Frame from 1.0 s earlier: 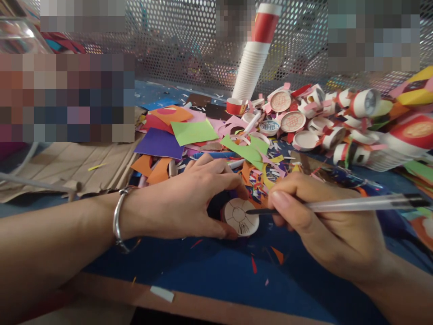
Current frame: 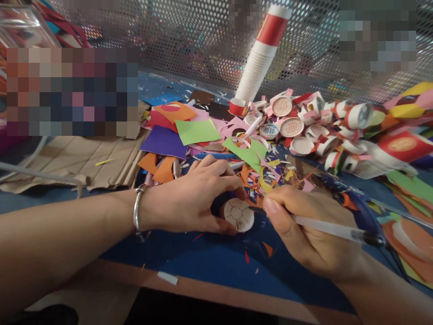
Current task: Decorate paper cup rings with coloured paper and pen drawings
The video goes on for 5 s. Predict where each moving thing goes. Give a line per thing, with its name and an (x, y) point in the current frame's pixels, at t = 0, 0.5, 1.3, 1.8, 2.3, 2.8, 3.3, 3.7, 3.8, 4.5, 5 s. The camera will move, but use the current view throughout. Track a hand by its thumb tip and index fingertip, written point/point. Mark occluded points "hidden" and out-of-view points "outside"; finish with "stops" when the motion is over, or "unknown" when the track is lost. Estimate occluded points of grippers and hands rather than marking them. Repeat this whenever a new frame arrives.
clear pen with black ends: (321, 227) (325, 221) (318, 218) (323, 221) (319, 218) (320, 220) (317, 217) (314, 216) (313, 217) (312, 219) (311, 221)
right hand: (269, 203)/(267, 219) (270, 203)/(268, 217) (267, 205)/(265, 222) (270, 210)/(273, 230) (268, 206)/(268, 225) (267, 207)/(267, 224) (268, 207)/(268, 223) (266, 204)/(266, 223) (265, 205)/(263, 222) (263, 208)/(261, 221) (262, 208)/(260, 222)

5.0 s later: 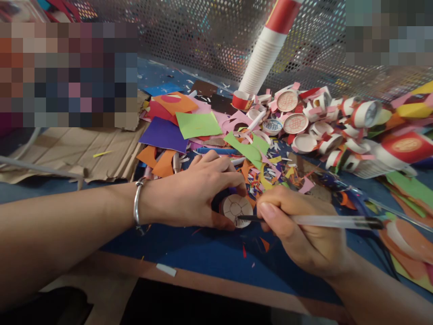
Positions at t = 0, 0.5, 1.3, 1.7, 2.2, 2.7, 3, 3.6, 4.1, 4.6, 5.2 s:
clear pen with black ends: (311, 220) (312, 218) (301, 219) (309, 216) (310, 211) (301, 220) (308, 220) (311, 207) (301, 212) (317, 214) (317, 214)
right hand: (262, 206)/(259, 220) (264, 204)/(262, 219) (260, 202)/(254, 216) (265, 203)/(262, 219) (266, 197)/(260, 210) (260, 203)/(255, 215) (262, 205)/(258, 219) (267, 196)/(264, 210) (260, 199)/(257, 212) (270, 201)/(269, 218) (268, 201)/(266, 218)

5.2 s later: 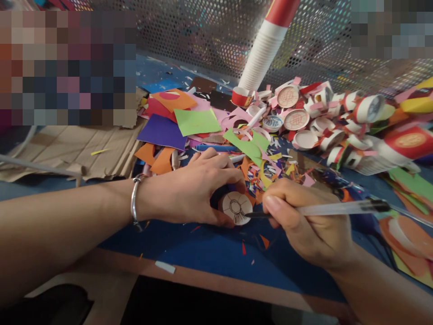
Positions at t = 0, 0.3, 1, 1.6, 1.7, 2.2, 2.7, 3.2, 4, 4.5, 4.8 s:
paper cup ring with pen-drawn face: (237, 208) (237, 207) (236, 208) (236, 208) (236, 208) (236, 208) (237, 208) (236, 205) (247, 193) (259, 217) (255, 206)
clear pen with black ends: (317, 210) (314, 206) (292, 202) (301, 221) (301, 224) (288, 193) (285, 193) (351, 188) (296, 189) (296, 195) (333, 188)
left hand: (230, 224)/(243, 195) (229, 224)/(242, 195) (229, 223)/(242, 193) (231, 226)/(241, 194) (232, 225)/(241, 194) (229, 224)/(243, 191) (228, 224)/(242, 188) (231, 221)/(240, 190) (263, 196)/(248, 168) (267, 207)/(252, 197) (259, 201)/(255, 191)
right hand: (267, 197)/(265, 215) (267, 198)/(269, 218) (252, 198)/(254, 217) (255, 201)/(254, 213) (257, 203)/(257, 217) (256, 189)/(265, 216) (251, 187)/(248, 200) (314, 170)/(288, 182) (259, 184)/(262, 174) (257, 195)/(259, 181) (298, 177)/(290, 158)

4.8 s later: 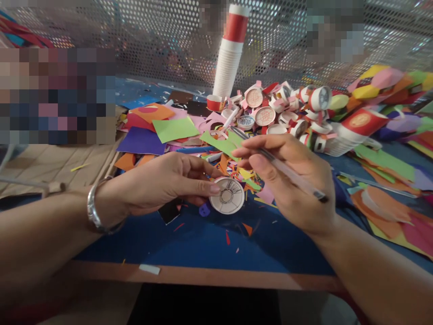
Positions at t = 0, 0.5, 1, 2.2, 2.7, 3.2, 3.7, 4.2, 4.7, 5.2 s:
paper cup ring with pen-drawn face: (227, 195) (219, 175) (222, 178) (224, 185) (224, 185) (224, 182) (223, 181) (223, 180) (224, 185) (223, 178)
clear pen with black ends: (279, 165) (297, 183) (293, 184) (305, 191) (307, 191) (305, 193) (306, 193) (309, 196) (312, 197) (312, 198)
left hand: (228, 189)/(227, 183) (221, 179)/(227, 174) (223, 180)/(228, 177) (228, 193)/(226, 190) (231, 192)/(232, 187) (226, 200)/(228, 184) (227, 200)/(228, 183) (226, 200)/(226, 183) (230, 201)/(229, 185) (228, 198)/(229, 178)
right hand: (252, 161)/(244, 146) (261, 173)/(251, 174) (259, 174)/(250, 176) (265, 178)/(255, 180) (265, 179)/(257, 181) (263, 179)/(254, 183) (264, 178)/(256, 182) (265, 181)/(256, 185) (265, 182)/(257, 186) (263, 185)/(257, 187)

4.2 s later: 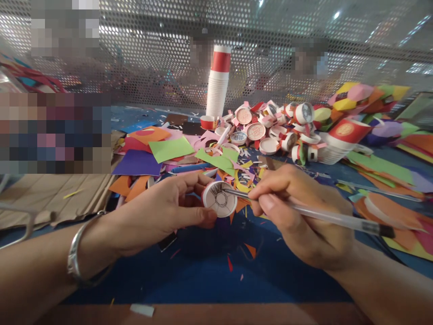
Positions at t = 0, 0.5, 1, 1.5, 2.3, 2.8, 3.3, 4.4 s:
clear pen with black ends: (309, 211) (311, 213) (312, 213) (316, 214) (319, 214) (313, 215) (310, 216) (316, 226)
left hand: (225, 220)/(224, 201) (229, 221)/(227, 203) (227, 217)/(227, 196) (227, 220)/(229, 197) (228, 224)/(226, 206) (228, 217)/(226, 197) (227, 225)/(226, 207) (229, 222)/(228, 214)
right hand: (262, 197)/(253, 202) (262, 198)/(255, 203) (260, 202)/(255, 205) (262, 200)/(256, 202) (264, 201)/(257, 199) (262, 204)/(256, 207) (260, 201)/(251, 203) (261, 207)/(251, 211)

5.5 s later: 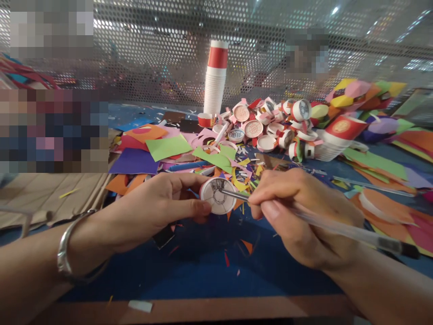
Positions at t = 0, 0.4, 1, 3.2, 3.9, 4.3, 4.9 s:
paper cup ring with pen-drawn face: (219, 195) (216, 184) (207, 172) (215, 221) stops
clear pen with black ends: (319, 221) (286, 176) (283, 173) (291, 195) (282, 205) stops
left hand: (223, 210)/(230, 198) (222, 196)/(220, 178) (211, 180)/(208, 158) (211, 236)/(218, 206) (215, 239)/(222, 211) stops
right hand: (262, 207)/(252, 210) (258, 169)/(246, 164) (256, 172)/(245, 163) (260, 189)/(252, 198) (245, 203)/(242, 219) (241, 203)/(239, 218) (240, 203)/(237, 216)

